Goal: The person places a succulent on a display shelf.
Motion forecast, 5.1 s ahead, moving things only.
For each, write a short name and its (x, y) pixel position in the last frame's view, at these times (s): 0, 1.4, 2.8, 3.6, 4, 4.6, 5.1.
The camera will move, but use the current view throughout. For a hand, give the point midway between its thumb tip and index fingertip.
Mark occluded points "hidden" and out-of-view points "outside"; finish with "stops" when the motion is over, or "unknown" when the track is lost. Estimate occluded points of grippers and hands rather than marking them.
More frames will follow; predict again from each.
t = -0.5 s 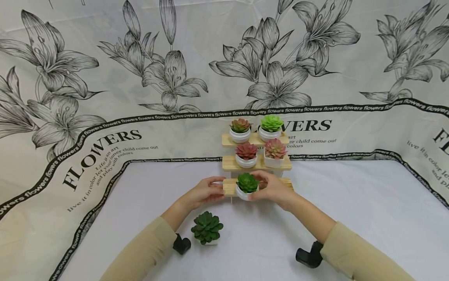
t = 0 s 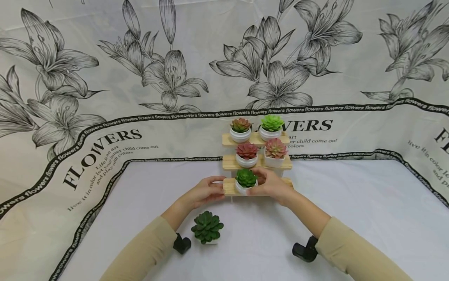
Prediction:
large dark green succulent in white pot: (207, 228) (207, 228) (207, 228) (207, 227) (210, 227) (227, 224) (251, 220)
right hand: (255, 180) (268, 198) (229, 226) (219, 229) (221, 230) (237, 226) (261, 220)

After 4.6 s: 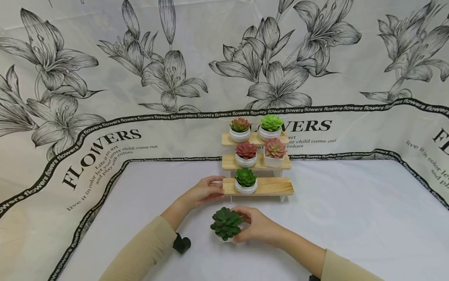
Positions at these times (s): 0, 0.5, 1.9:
large dark green succulent in white pot: (227, 224) (251, 220) (276, 179)
right hand: (236, 226) (260, 220) (285, 181)

